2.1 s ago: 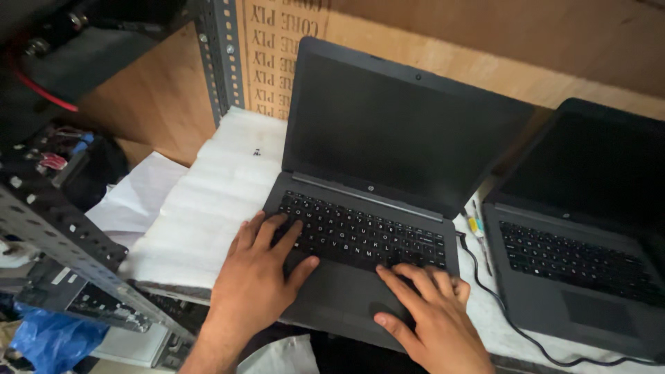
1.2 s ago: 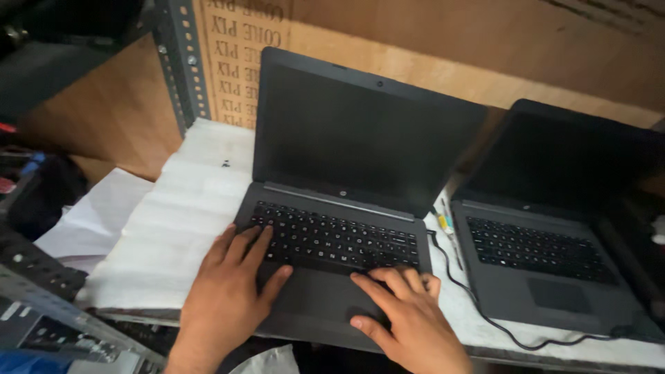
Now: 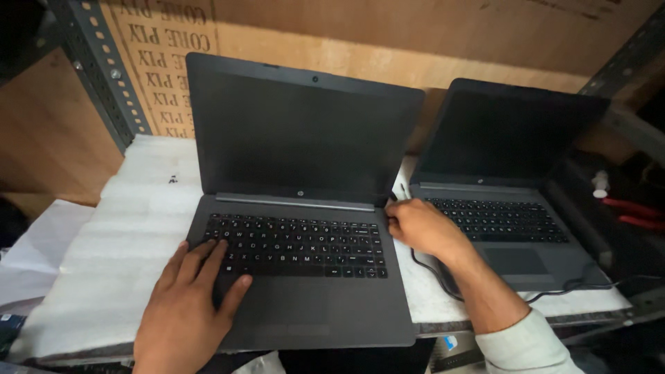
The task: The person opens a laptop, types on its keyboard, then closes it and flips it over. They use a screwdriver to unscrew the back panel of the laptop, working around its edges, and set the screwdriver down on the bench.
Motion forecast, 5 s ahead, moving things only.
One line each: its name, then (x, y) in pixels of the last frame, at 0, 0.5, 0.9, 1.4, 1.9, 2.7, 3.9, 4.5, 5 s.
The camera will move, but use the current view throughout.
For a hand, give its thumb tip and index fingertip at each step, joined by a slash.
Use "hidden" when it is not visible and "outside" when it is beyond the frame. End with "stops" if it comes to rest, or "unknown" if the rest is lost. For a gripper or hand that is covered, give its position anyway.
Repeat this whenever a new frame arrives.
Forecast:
black charger cable: (418, 262) (421, 261) (423, 265) (446, 282) (428, 262) (423, 265) (423, 269) (424, 269) (421, 263)
left hand: (245, 280)/(220, 239) (247, 279)/(221, 244) (246, 281)/(220, 247) (251, 279)/(226, 245) (250, 277)/(225, 245) (246, 279)/(222, 245) (230, 281)/(211, 256) (245, 276)/(221, 242) (321, 99)/(306, 44)
right hand: (393, 224)/(388, 219) (395, 224)/(389, 214) (397, 226)/(397, 216) (400, 226)/(395, 220) (399, 222)/(393, 216) (404, 223)/(397, 218) (400, 228)/(389, 222) (405, 225)/(402, 215) (384, 224)/(393, 221)

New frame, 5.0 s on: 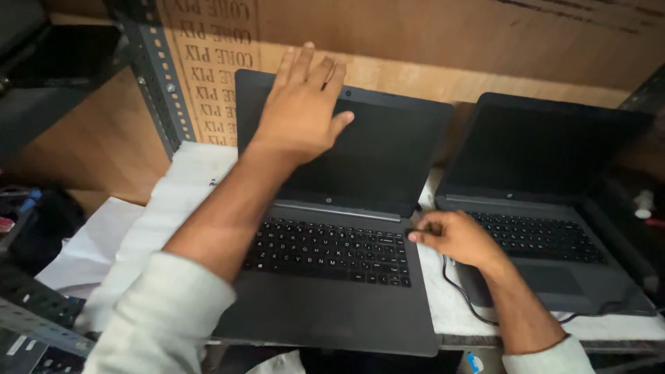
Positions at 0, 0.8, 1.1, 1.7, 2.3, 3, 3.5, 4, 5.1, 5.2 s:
dark grey HP laptop: (328, 211) (324, 256) (324, 272) (322, 275) (324, 272) (341, 167) (347, 202) (331, 217) (330, 235) (322, 231)
black and teal screwdriver: hidden (410, 196) (410, 196) (410, 196) (410, 196) (438, 212) (464, 185) (501, 147) (442, 232) (441, 236)
left hand: (353, 115)/(341, 64) (290, 269)/(311, 235) (288, 333)/(304, 315) (303, 359)/(306, 337) (311, 354)/(324, 301) (360, 126)/(322, 112) (362, 132)/(302, 133) (338, 142)/(300, 150) (327, 178)/(310, 176) (328, 187)/(314, 176)
right hand: (410, 238)/(419, 236) (437, 240)/(424, 233) (425, 239)/(432, 240) (426, 236)/(429, 238) (432, 218)/(438, 219) (425, 217)/(434, 209) (430, 208)/(432, 198) (500, 180)/(503, 151) (440, 256)/(459, 181) (434, 260)/(442, 199)

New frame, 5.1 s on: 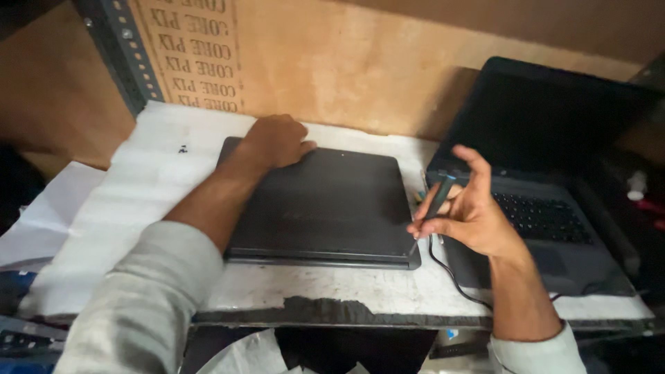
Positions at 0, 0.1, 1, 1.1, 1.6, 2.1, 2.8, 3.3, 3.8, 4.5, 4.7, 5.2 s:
black and teal screwdriver: (435, 205) (433, 209) (443, 210) (444, 207) (448, 213) (448, 216) (444, 215) (441, 214) (441, 213) (438, 210) (437, 203) (440, 204)
left hand: (316, 144)/(297, 141) (316, 154)/(302, 141) (434, 227)/(438, 206) (433, 221)/(442, 215) (442, 233)/(434, 222) (454, 245)/(432, 208) (450, 237)/(443, 211) (442, 238)/(423, 224) (444, 243)/(427, 215) (417, 244)/(417, 228) (404, 252)/(414, 235) (405, 257)/(416, 243)
right hand: (430, 228)/(456, 151) (423, 232)/(436, 170) (447, 222)/(452, 191) (442, 218)/(459, 187) (452, 227)/(460, 198) (461, 226)/(462, 194) (461, 229)/(460, 195) (455, 238)/(456, 195) (443, 226)/(450, 189) (450, 211)/(452, 173) (450, 200)/(448, 163) (455, 202)/(452, 164)

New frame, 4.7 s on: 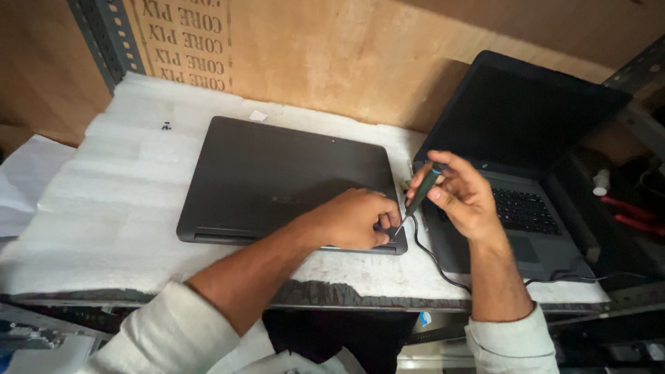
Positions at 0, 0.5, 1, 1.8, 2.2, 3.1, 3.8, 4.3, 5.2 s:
black and teal screwdriver: (420, 194) (423, 195) (428, 192) (451, 173) (434, 178) (370, 201) (370, 201) (360, 204) (290, 186)
left hand: (385, 242)/(395, 226) (386, 247)/(396, 233) (385, 247)/(395, 232) (385, 212)/(381, 208) (193, 192)/(192, 188) (161, 202)/(163, 198) (159, 205)/(166, 198) (159, 205)/(168, 197) (167, 202)/(176, 197)
right hand: (431, 192)/(431, 156) (436, 194)/(435, 157) (443, 189)/(446, 152) (469, 172)/(487, 134) (440, 180)/(464, 147) (371, 200)/(383, 164) (370, 200)/(385, 163) (366, 211)/(368, 170) (290, 201)/(305, 146)

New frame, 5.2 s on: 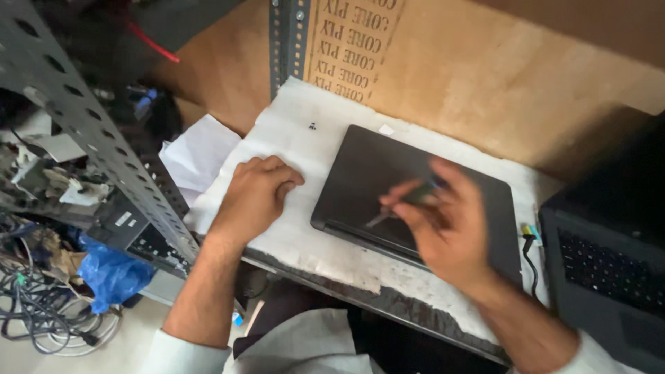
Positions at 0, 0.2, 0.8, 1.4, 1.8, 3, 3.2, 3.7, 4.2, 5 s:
black and teal screwdriver: (407, 199) (361, 181) (347, 188) (344, 180) (334, 178) (338, 179) (333, 176) (330, 179) (347, 178) (441, 109)
left hand: (293, 187)/(300, 184) (294, 185)/(302, 181) (290, 172)/(293, 166) (293, 173)/(294, 164) (342, 197)/(338, 166) (330, 198)/(324, 165) (331, 201)/(323, 170) (333, 199)/(324, 166) (307, 189)/(309, 175) (292, 188)/(300, 179)
right hand: (403, 213)/(434, 166) (358, 190)/(372, 144) (344, 204)/(346, 165) (338, 193)/(332, 166) (309, 191)/(322, 160) (340, 195)/(326, 160) (319, 198)/(328, 163) (322, 198)/(323, 160) (341, 192)/(333, 157) (435, 114)/(447, 70)

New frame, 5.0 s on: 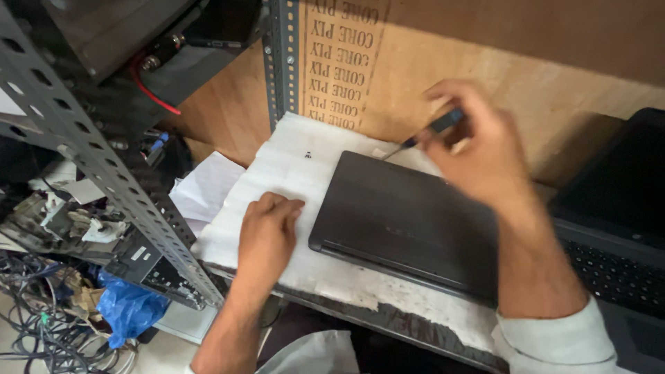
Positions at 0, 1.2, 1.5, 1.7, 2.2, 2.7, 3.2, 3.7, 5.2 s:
black and teal screwdriver: (426, 132) (471, 147) (473, 147) (466, 146) (470, 149) (466, 147) (465, 141) (461, 144) (468, 147)
left hand: (295, 215)/(303, 206) (282, 214)/(287, 208) (283, 214)/(289, 204) (285, 214)/(289, 200) (287, 214)/(290, 197) (324, 201)/(319, 179) (467, 153)/(471, 129) (463, 168)/(471, 151) (438, 184)/(439, 183)
right hand: (421, 137)/(427, 97) (469, 150)/(469, 126) (470, 148)/(478, 133) (460, 150)/(470, 135) (465, 155)/(474, 142) (461, 146)/(467, 127) (464, 137)/(464, 124) (452, 138)/(460, 125) (470, 146)/(476, 127)

